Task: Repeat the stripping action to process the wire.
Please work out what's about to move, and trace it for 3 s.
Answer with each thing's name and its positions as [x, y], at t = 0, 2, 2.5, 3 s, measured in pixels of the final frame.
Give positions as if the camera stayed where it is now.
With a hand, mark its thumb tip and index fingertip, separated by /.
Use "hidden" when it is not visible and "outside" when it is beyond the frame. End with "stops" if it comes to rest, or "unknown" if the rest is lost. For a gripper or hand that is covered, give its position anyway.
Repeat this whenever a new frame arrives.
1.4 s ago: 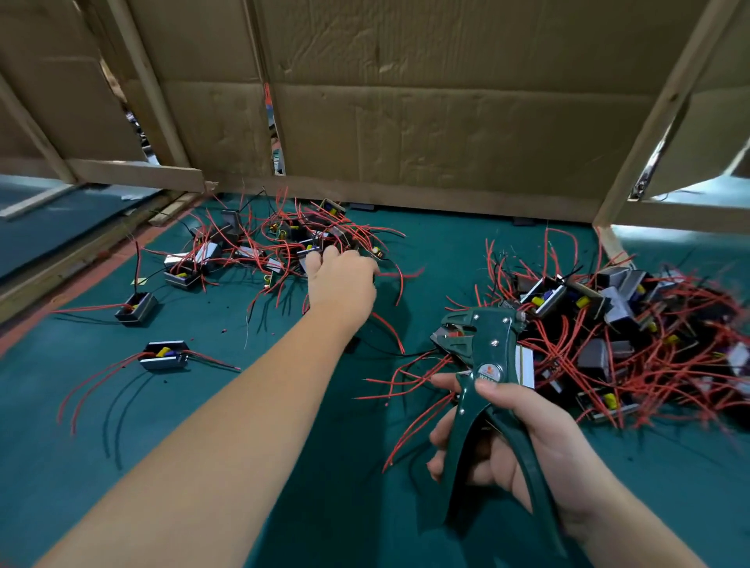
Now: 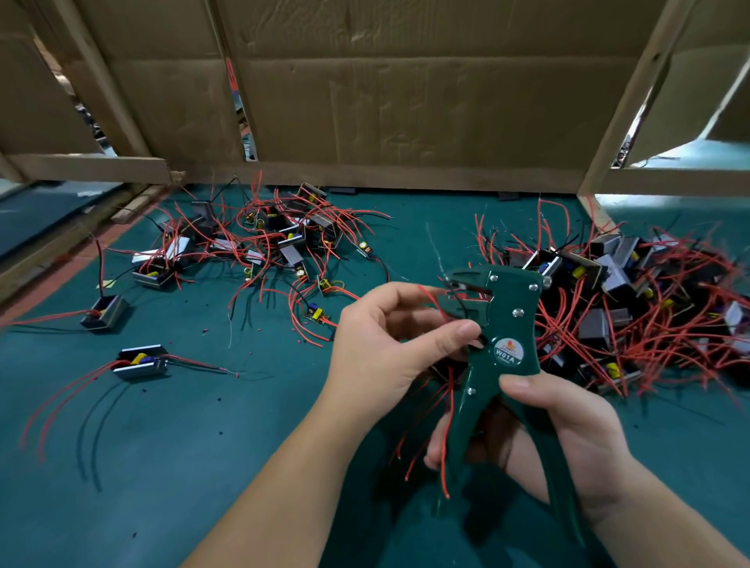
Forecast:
green wire stripper: [506, 351] [499, 360] [544, 334] [479, 368]
gray module with red wires: [434, 340] hidden [378, 339] hidden
left hand: [479, 332]/[460, 298] [414, 297]/[420, 322] [396, 296]/[419, 321] [407, 326]/[408, 361]
right hand: [499, 390]/[438, 386] [501, 336]/[465, 414] [552, 319]/[494, 350] [478, 384]/[431, 425]

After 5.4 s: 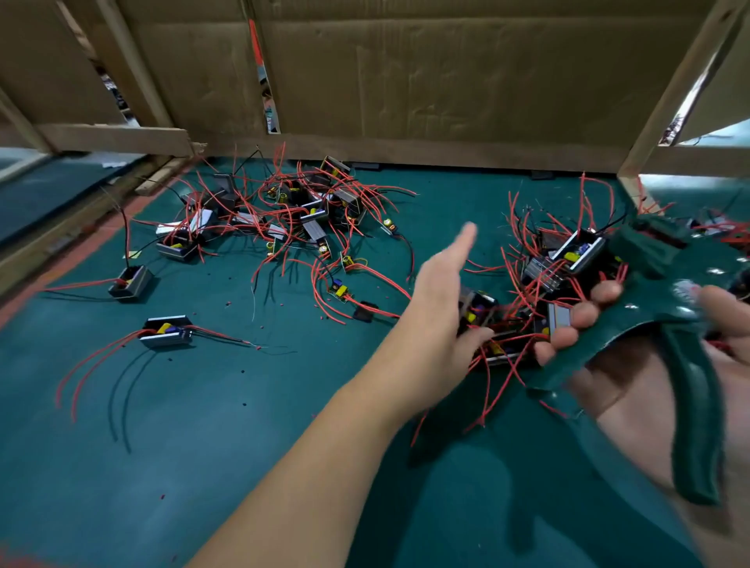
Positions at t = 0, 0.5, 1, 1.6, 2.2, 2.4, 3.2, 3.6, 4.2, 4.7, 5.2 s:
green wire stripper: hidden hidden [636, 309] [654, 303] [667, 304] [681, 304] [556, 333] [575, 319] [584, 324] [543, 344] [544, 344]
gray module with red wires: [475, 310] [455, 308] [455, 308] [455, 308] hidden hidden hidden hidden hidden hidden hidden
gray module with red wires: hidden hidden hidden [364, 261] [465, 303] [504, 320] [395, 333] [417, 362] [403, 337] [401, 334] [398, 332]
left hand: [481, 329]/[477, 235] [401, 288]/[443, 248] [331, 216]/[316, 196] [374, 227]/[370, 235] [537, 289]/[517, 297] [524, 273]/[513, 279] [422, 263]/[445, 293] [471, 318]/[470, 313] [438, 269]/[434, 277] [448, 286]/[457, 286] [451, 292]/[463, 295]

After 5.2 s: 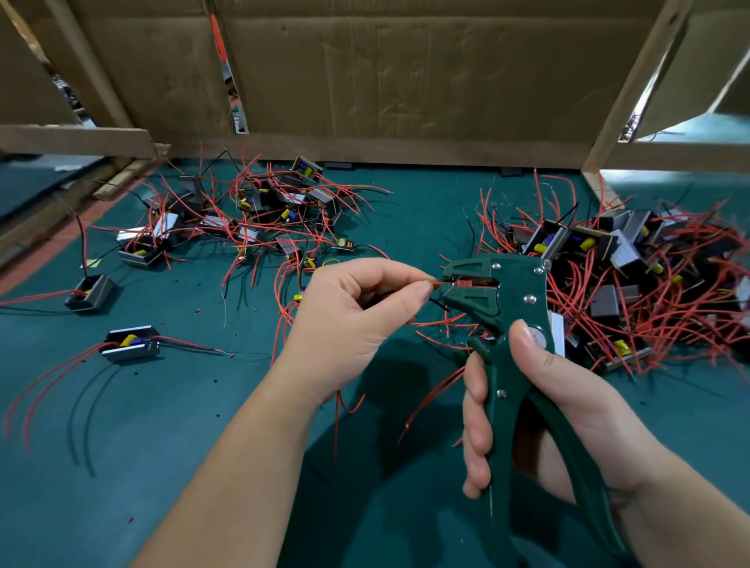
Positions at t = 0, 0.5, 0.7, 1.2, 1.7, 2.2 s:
green wire stripper: [518, 337] [542, 315] [507, 339] [509, 345] [517, 345] [547, 317]
gray module with red wires: [376, 332] [373, 329] [378, 326] [391, 332] [397, 334] [400, 329]
left hand: [426, 289]/[438, 292] [416, 263]/[416, 289] [422, 259]/[418, 287] [430, 269]/[431, 298] [434, 267]/[437, 300] [395, 311]/[409, 278]
right hand: [516, 335]/[469, 399] [551, 314]/[484, 340] [501, 374]/[444, 381] [504, 348]/[447, 398] [518, 344]/[461, 407] [563, 310]/[499, 340]

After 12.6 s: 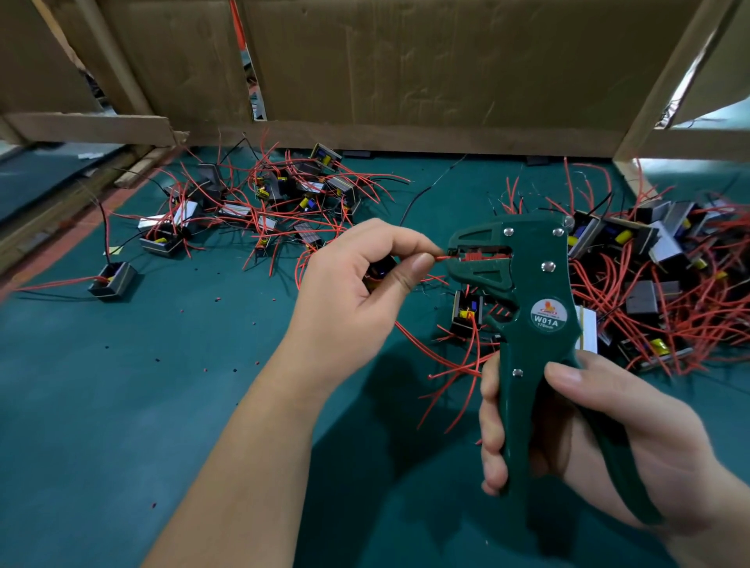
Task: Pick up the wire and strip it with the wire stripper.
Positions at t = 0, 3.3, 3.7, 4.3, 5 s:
green wire stripper: [541, 316] hidden [527, 307] [565, 291] [566, 282]
gray module with red and black wires: [111, 279] [135, 181] [282, 271] [370, 190] [397, 291]
left hand: [427, 250]/[443, 249] [176, 179]/[146, 175] [300, 280]/[290, 254] [390, 178]/[370, 157] [408, 252]/[381, 240]

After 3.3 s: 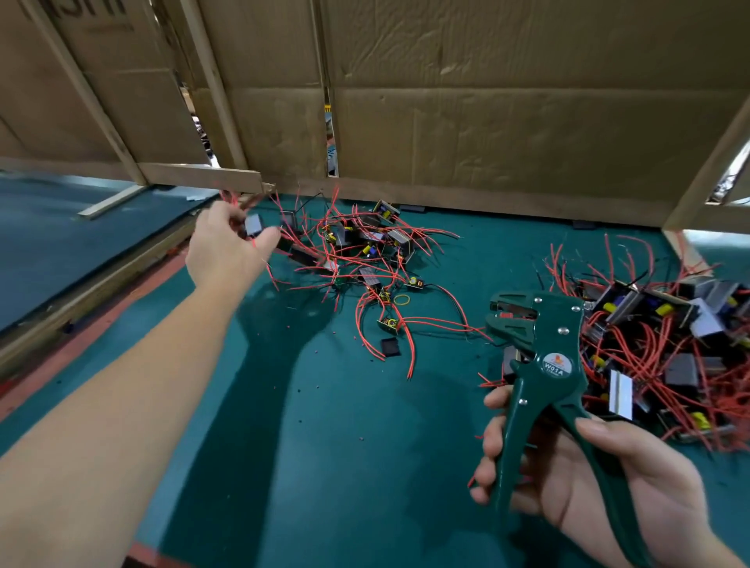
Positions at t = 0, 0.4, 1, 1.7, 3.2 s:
green wire stripper: hidden [561, 367] [592, 359] [596, 350] hidden
gray module with red and black wires: [234, 225] [348, 311] [434, 259] [445, 339] hidden
left hand: [270, 228]/[247, 223] [364, 322]/[358, 299] [452, 255]/[437, 237] [457, 307]/[435, 294] unknown

